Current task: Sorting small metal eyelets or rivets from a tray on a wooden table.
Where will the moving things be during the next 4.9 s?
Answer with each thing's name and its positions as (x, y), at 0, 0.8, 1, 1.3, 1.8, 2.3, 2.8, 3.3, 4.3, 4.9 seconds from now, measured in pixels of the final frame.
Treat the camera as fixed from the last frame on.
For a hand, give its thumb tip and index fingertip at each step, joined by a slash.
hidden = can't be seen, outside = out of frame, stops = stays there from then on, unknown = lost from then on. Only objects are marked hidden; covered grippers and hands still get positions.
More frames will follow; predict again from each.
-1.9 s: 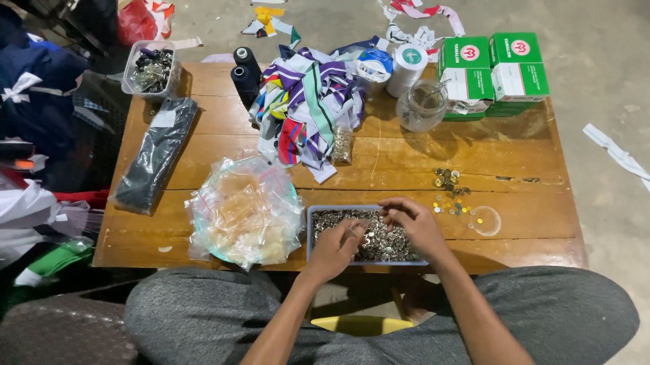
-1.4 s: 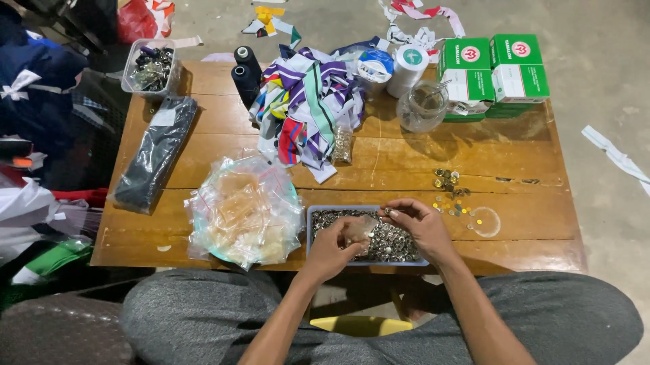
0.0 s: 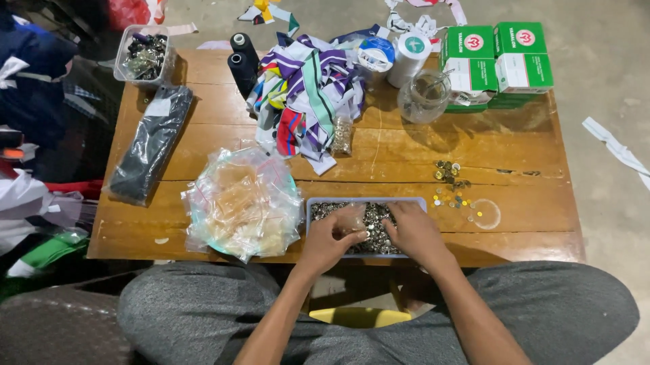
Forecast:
small clear plastic bag: (349, 218) (340, 214) (336, 215) (342, 215) (343, 216) (344, 216) (350, 218) stops
left hand: (368, 235)/(358, 216) (356, 221)/(346, 210) (353, 218)/(346, 212) (355, 215)/(356, 207) (353, 221)/(354, 211) (353, 222)/(355, 214) (358, 223)/(362, 214) stops
right hand: (382, 222)/(386, 205) (373, 228)/(365, 212) (386, 225)/(373, 207) (391, 225)/(376, 208) (380, 224)/(375, 211) (384, 218)/(377, 208) (374, 224)/(368, 216) (375, 224)/(378, 220) (374, 217)/(372, 221) (381, 217)/(374, 212)

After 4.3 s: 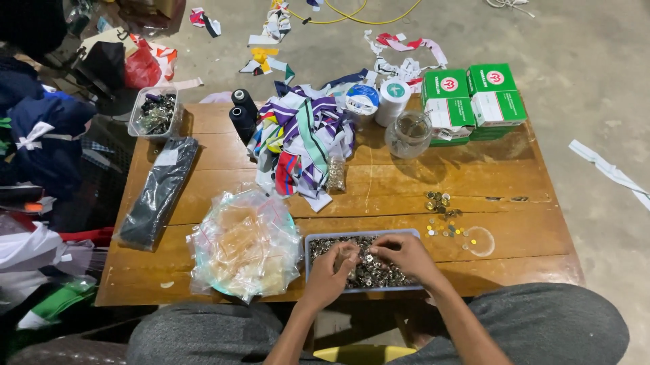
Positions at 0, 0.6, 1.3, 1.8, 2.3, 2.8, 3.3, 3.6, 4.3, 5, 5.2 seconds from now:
small clear plastic bag: (346, 253) (348, 255) (338, 254) (353, 250) (370, 256) (361, 262) (357, 262) (353, 260) (346, 256) (348, 258) (349, 260)
left hand: (355, 256)/(358, 250) (357, 255)/(360, 250) (346, 256)/(351, 249) (366, 252)/(366, 249) (380, 258)/(378, 252) (372, 266)/(368, 257) (366, 267)/(366, 256) (361, 262)/(361, 258) (354, 259)/(356, 257) stops
right hand: (369, 250)/(368, 254) (375, 250)/(369, 246) (366, 258)/(364, 251) (377, 247)/(368, 241) (389, 251)/(377, 243) (372, 261)/(368, 253) (387, 252)/(382, 247) (367, 271)/(358, 243) (379, 245)/(365, 236) (380, 247)/(372, 245) (375, 251)/(367, 243)

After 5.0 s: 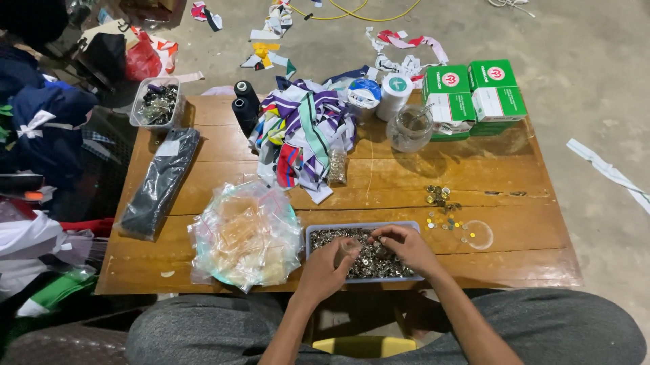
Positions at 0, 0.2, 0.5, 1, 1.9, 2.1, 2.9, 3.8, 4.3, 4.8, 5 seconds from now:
small clear plastic bag: (348, 248) (350, 250) (350, 248) (358, 242) (326, 246) (334, 243) (343, 245) (355, 242) (346, 252) (363, 242) (351, 249)
left hand: (356, 251)/(356, 246) (357, 252)/(356, 244) (358, 253)/(357, 247) (363, 244)/(364, 244) (336, 246)/(337, 238) (343, 243)/(346, 238) (350, 244)/(355, 239) (363, 247)/(366, 238) (354, 255)/(356, 248) (371, 246)/(375, 243) (359, 251)/(360, 243)
right hand: (380, 238)/(372, 237) (375, 242)/(367, 235) (376, 243)/(368, 235) (378, 230)/(370, 223) (380, 245)/(372, 236) (382, 238)/(373, 236) (374, 248)/(371, 235) (374, 238)/(363, 231) (381, 246)/(376, 238) (368, 243)/(366, 238) (375, 248)/(372, 243)

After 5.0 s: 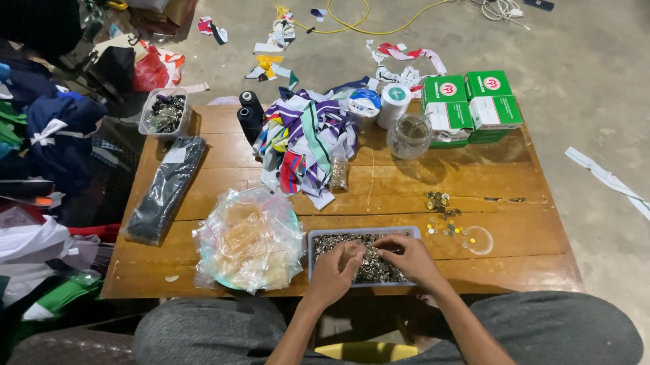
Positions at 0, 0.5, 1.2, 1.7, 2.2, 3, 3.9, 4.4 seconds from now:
small clear plastic bag: (352, 252) (351, 250) (358, 250) (360, 249) (355, 253) (365, 266) (365, 263) (350, 250)
left hand: (359, 255)/(361, 247) (361, 253)/(363, 249) (369, 251)/(371, 247) (370, 251)/(373, 246) (373, 260)/(364, 246) (373, 266)/(372, 252) (368, 261)/(371, 249) (365, 255)/(357, 234)

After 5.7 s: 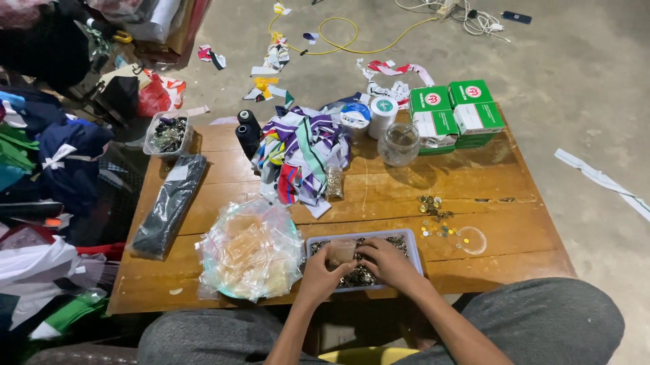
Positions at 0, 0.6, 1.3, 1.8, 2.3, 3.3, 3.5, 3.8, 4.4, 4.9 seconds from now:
left hand: (354, 261)/(344, 255) (345, 248)/(340, 238) (351, 254)/(342, 245) (357, 252)/(347, 240) (354, 254)/(345, 241) (355, 254)/(347, 241) (352, 255)/(345, 243) (365, 260)/(357, 253) (359, 252)/(358, 255) (361, 256)/(355, 255)
right hand: (362, 262)/(357, 250) (369, 239)/(362, 236) (378, 244)/(370, 236) (375, 249)/(366, 235) (378, 244)/(371, 233) (360, 254)/(363, 249) (363, 249)/(367, 248) (363, 241)/(361, 242) (363, 258)/(362, 254) (367, 242)/(369, 245)

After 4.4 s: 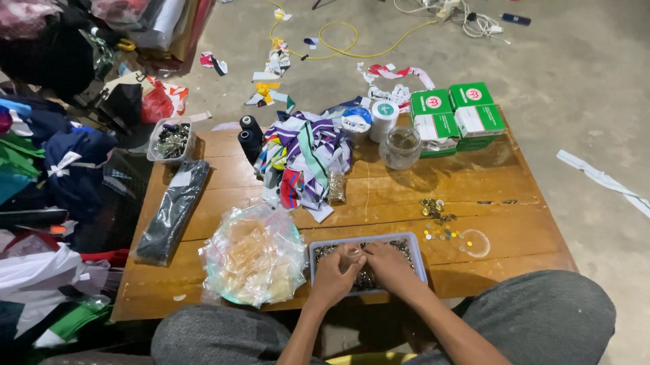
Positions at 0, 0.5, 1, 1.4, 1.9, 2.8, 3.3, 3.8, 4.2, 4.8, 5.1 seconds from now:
small clear plastic bag: (350, 255) (352, 257) (348, 255) (353, 254) (352, 254) (351, 255) (353, 255) (344, 248) (336, 243) (344, 242) (344, 249)
left hand: (362, 255)/(361, 258) (364, 260)/(358, 258) (360, 254)/(358, 243) (367, 257)/(362, 256) (364, 258)/(359, 255) (363, 257)/(357, 256) (365, 258)/(358, 258) (358, 253)/(350, 248) (350, 242)/(345, 235) (358, 245)/(350, 242) (357, 252)/(346, 256)
right hand: (366, 261)/(365, 257) (369, 246)/(372, 248) (372, 243)/(370, 239) (370, 259)/(367, 248) (369, 257)/(365, 251) (375, 259)/(366, 249) (372, 255)/(367, 249) (387, 250)/(374, 242) (377, 251)/(369, 246) (376, 251)/(378, 246) (376, 257)/(375, 245)

